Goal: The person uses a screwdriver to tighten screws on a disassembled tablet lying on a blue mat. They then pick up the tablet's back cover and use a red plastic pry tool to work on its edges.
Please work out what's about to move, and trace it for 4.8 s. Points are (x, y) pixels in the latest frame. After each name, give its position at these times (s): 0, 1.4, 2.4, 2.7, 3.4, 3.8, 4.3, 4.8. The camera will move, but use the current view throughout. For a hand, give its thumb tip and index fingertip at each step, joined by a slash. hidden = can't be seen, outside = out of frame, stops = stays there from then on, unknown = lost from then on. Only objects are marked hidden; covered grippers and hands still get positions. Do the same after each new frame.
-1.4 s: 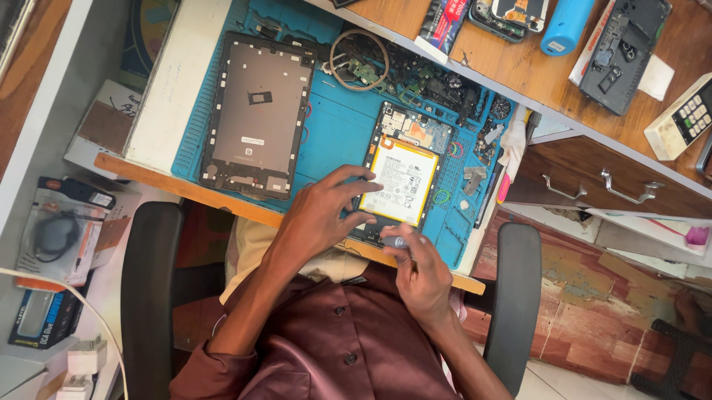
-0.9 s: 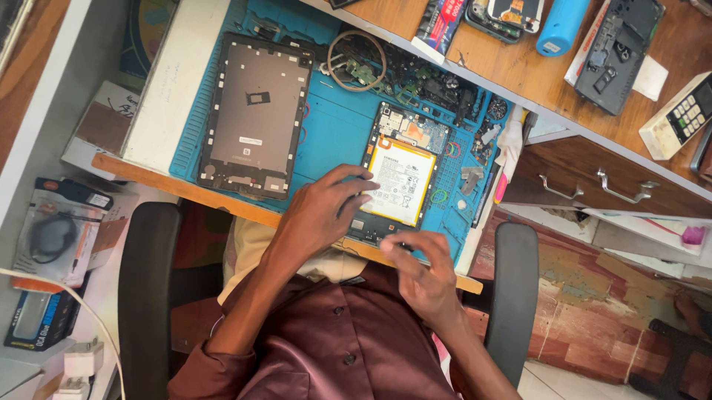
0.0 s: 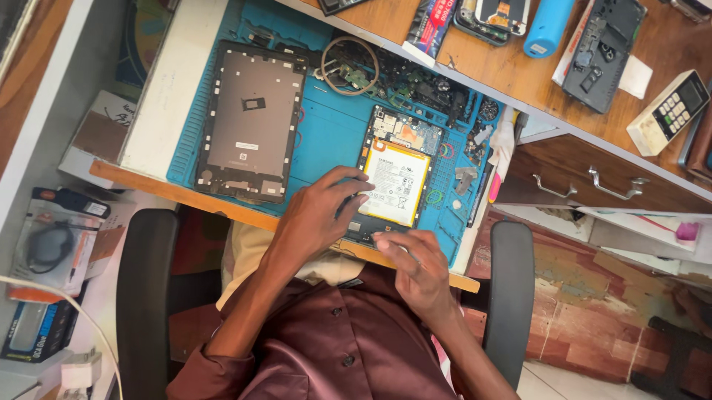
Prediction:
dark tablet back cover: (251, 122) (267, 117) (305, 136) (309, 151) (376, 169) (352, 226) (307, 189) (301, 189)
small gray screwdriver: (395, 246) (384, 247) (391, 248) (410, 232) (430, 211) (442, 199) stops
small black SIM tray: (254, 103) (288, 117) (320, 136) stops
left hand: (365, 197)/(370, 188) (270, 176)/(218, 106) (289, 199)/(279, 157) (265, 185)/(238, 140) (303, 206)/(308, 171) (296, 174)/(367, 137) (229, 142)/(309, 107) (233, 141)/(306, 106)
right hand: (400, 249)/(382, 240) (396, 250)/(389, 232) (403, 255)/(380, 242) (402, 239)/(420, 205) (425, 194)/(410, 180) (382, 209)/(392, 241) (480, 207)/(497, 197) (488, 197)/(502, 196)

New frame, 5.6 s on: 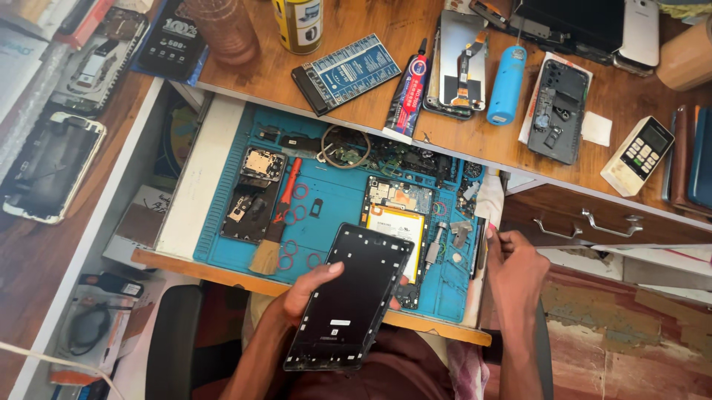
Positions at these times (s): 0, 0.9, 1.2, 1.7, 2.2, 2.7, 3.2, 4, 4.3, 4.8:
dark tablet back cover: (348, 298) (300, 264) (306, 264) (324, 265) (328, 270) (316, 258) (279, 244) (263, 236) (256, 245) (280, 233)
red-handled brush: (281, 211) (281, 211) (323, 168) (312, 230) (330, 223) (311, 225) (360, 273) (362, 349) (377, 321) (348, 382)
left hand: (341, 257)/(393, 259) (223, 233)/(306, 194) (228, 231)/(317, 189) (249, 222)/(312, 187) (270, 225)/(320, 198) (254, 217)/(310, 176) (216, 218)/(261, 153) (256, 261)/(244, 144) (262, 286)/(240, 156) (293, 284)/(314, 237)
right hand: (491, 231)/(497, 236) (317, 181)/(316, 184) (381, 151)/(372, 149) (334, 225)/(335, 215) (359, 218)/(341, 211) (335, 231)/(330, 220) (371, 280)/(366, 269) (344, 319)/(328, 310) (355, 291)/(352, 274) (349, 351)/(329, 341)

